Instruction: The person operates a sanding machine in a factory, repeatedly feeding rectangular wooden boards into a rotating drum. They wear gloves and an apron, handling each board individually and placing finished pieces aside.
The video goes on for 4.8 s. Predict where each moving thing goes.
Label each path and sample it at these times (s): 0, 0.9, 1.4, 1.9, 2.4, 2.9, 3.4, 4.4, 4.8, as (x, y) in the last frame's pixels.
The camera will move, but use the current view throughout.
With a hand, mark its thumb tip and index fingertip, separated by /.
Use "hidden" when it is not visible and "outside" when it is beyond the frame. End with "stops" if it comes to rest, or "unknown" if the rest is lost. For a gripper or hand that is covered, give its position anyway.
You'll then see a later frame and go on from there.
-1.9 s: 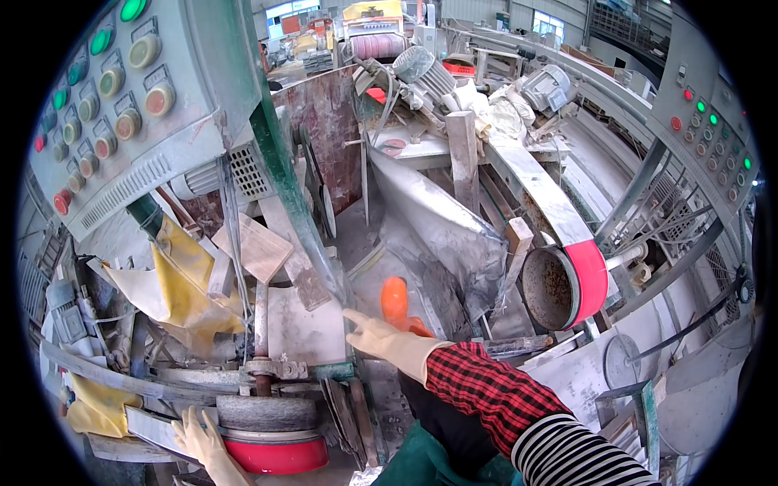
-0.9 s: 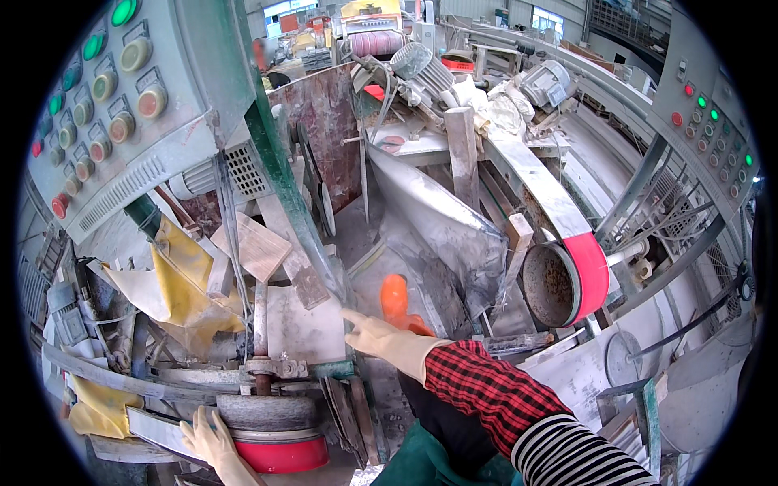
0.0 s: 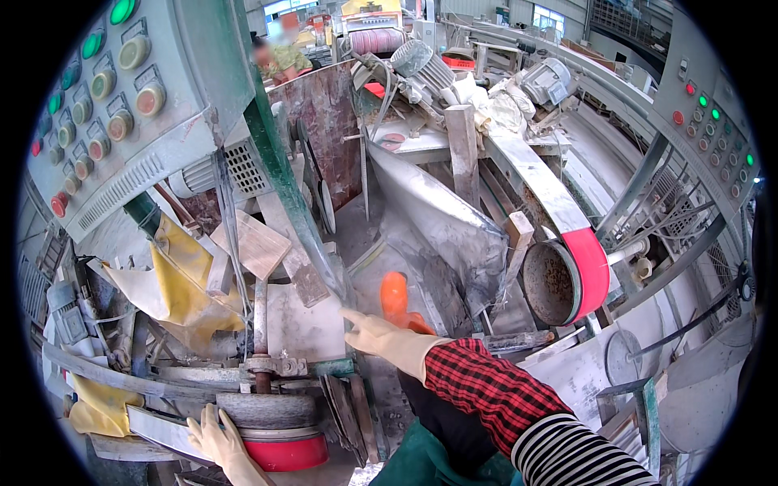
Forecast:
white rectangular tile: (207, 443) (207, 443) (207, 443) (207, 443) (207, 443) (221, 446) (280, 370) (575, 222) (569, 215)
left hand: (220, 415)/(208, 409) (226, 415)/(216, 409) (231, 415)/(220, 408) (238, 415)/(223, 406) (247, 416)/(227, 407) (228, 440)/(207, 429) (293, 402)/(262, 361) (213, 431)/(200, 423) (201, 431)/(175, 427)
right hand: (351, 338)/(342, 315) (351, 339)/(341, 314) (351, 340)/(341, 317) (352, 340)/(343, 317) (361, 339)/(349, 328) (338, 340)/(329, 317) (280, 379)/(273, 357) (565, 238)/(569, 231) (537, 228)/(540, 220)

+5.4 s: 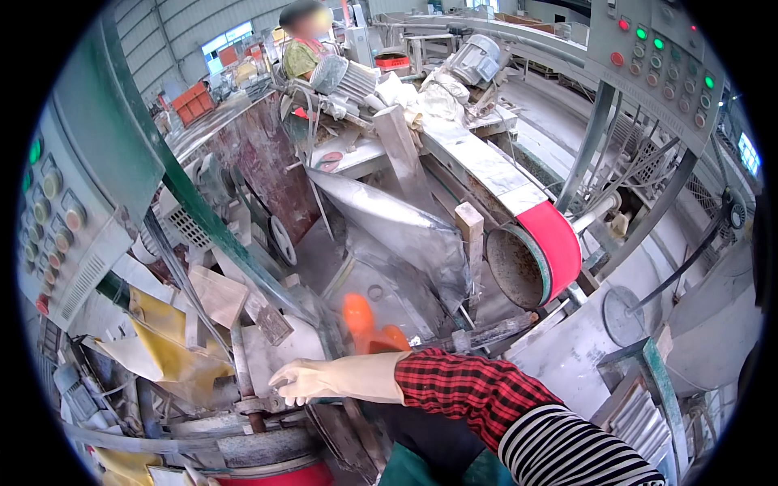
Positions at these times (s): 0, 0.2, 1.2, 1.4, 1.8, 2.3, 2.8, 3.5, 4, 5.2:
white rectangular tile: (196, 475) (216, 428) (532, 207) (529, 210) (496, 199) stops
left hand: (204, 482)/(185, 471) (231, 449)/(201, 429) (212, 480)/(197, 477) (215, 483)/(201, 482) (213, 469)/(191, 465) (201, 468)/(190, 467) (205, 468)/(193, 467) (209, 470)/(197, 468) (212, 469)/(199, 468) (221, 469)/(206, 466)
right hand: (278, 393)/(270, 384) (259, 403)/(264, 385) (541, 240)/(542, 230) (539, 239)/(536, 230) (364, 278)/(362, 265) (322, 389)/(311, 371) (326, 382)/(317, 367) stops

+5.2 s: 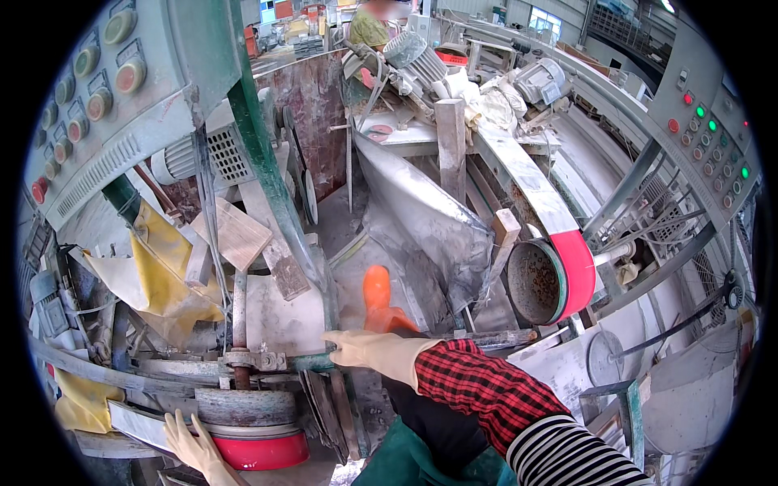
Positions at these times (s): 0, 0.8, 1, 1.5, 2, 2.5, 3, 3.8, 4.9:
white rectangular tile: (180, 437) (180, 437) (180, 437) (180, 437) (180, 437) (180, 437) (219, 444) (198, 434) (565, 227)
left hand: (191, 421)/(175, 414) (198, 422)/(182, 415) (201, 422)/(184, 415) (206, 422)/(189, 414) (211, 423)/(194, 414) (218, 422)/(201, 414) (223, 425)/(201, 416) (228, 434)/(201, 416) (200, 429)/(186, 419)
right hand: (336, 354)/(325, 335) (338, 357)/(323, 340) (339, 358)/(323, 341) (348, 359)/(336, 352) (337, 356)/(327, 335) (338, 356)/(326, 337) (336, 356)/(322, 338) (283, 371)/(275, 357) (565, 232)/(569, 227)

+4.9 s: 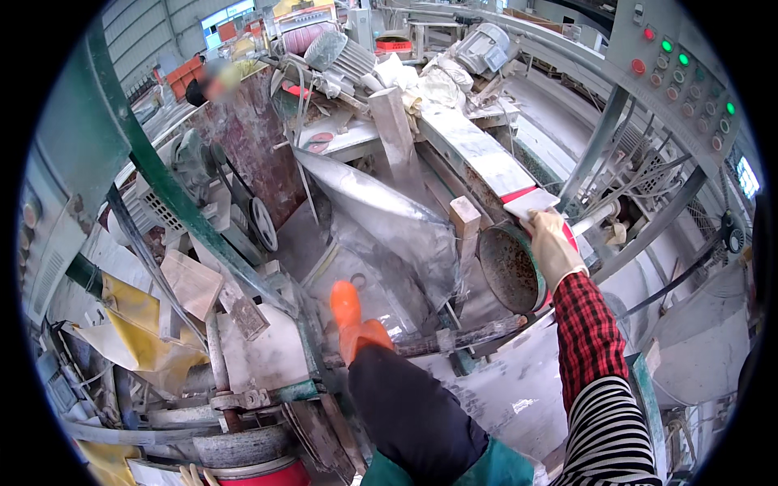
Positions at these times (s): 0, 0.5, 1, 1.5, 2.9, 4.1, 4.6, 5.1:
white rectangular tile: (531, 203) (521, 200) (520, 191) stops
white rectangular tile: (176, 476) (176, 476) (185, 446) (207, 387) (540, 216) stops
left hand: (204, 475)/(191, 468) (209, 475)/(184, 469) (185, 469)/(165, 468) (261, 429)/(207, 404) (198, 470)/(173, 461) (181, 464)/(170, 462) stops
right hand: (534, 207)/(538, 200) (529, 208)/(536, 197) (327, 302)/(317, 283) (237, 405)/(225, 374) (369, 256)/(370, 245) (300, 369)/(288, 356) stops

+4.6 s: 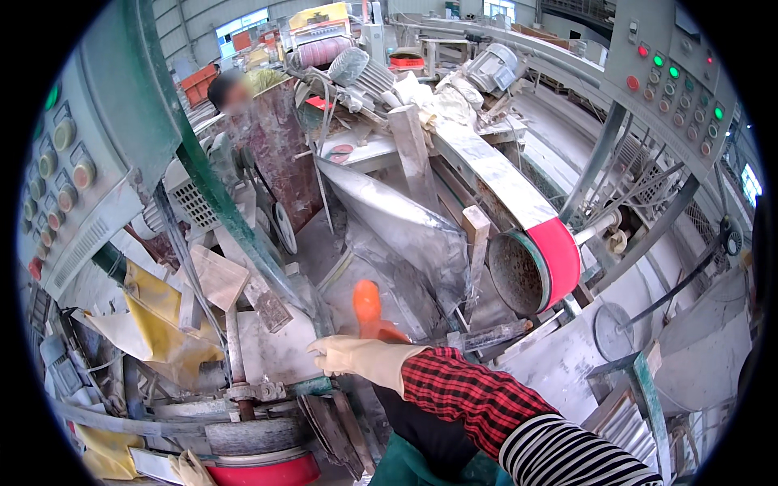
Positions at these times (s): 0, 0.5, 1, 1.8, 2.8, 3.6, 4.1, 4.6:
white rectangular tile: (181, 470) (187, 469) (192, 443) (512, 228) (535, 222) (532, 206) stops
left hand: (189, 452)/(178, 447) (189, 451)/(179, 446) (208, 450)/(180, 431) (201, 465)/(183, 458) (203, 466)/(192, 464) (218, 459)/(219, 459) (224, 457)/(223, 458) (228, 458)/(223, 454)
right hand: (319, 361)/(308, 349) (319, 363)/(306, 350) (278, 374)/(273, 360) (505, 242)/(526, 221) (522, 243)/(526, 237) (323, 358)/(316, 338) (367, 314)/(359, 299) (422, 303)/(411, 293)

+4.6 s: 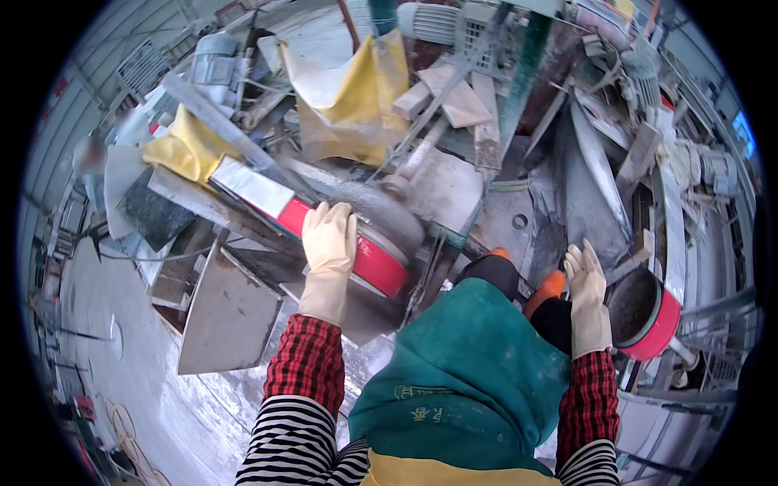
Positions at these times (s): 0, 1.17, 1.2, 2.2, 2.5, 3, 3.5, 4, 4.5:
white rectangular tile: (267, 197) (271, 196) (271, 195) (424, 214) (439, 235) (426, 250) (436, 238) (461, 227) (661, 277)
left hand: (357, 216)/(354, 210) (312, 198)/(274, 181) (312, 199)/(276, 181) (431, 248)/(426, 203) (420, 240)/(409, 219) (416, 241)/(425, 242) (427, 243)/(430, 231) (443, 231)/(429, 205) (324, 210)/(309, 193)
right hand: (589, 255)/(585, 243) (559, 226)/(554, 216) (558, 226)/(554, 215) (434, 232)/(428, 218) (438, 249)/(434, 229) (450, 225)/(442, 231) (442, 259)/(435, 247) (467, 246)/(457, 235) (653, 284)/(660, 282)

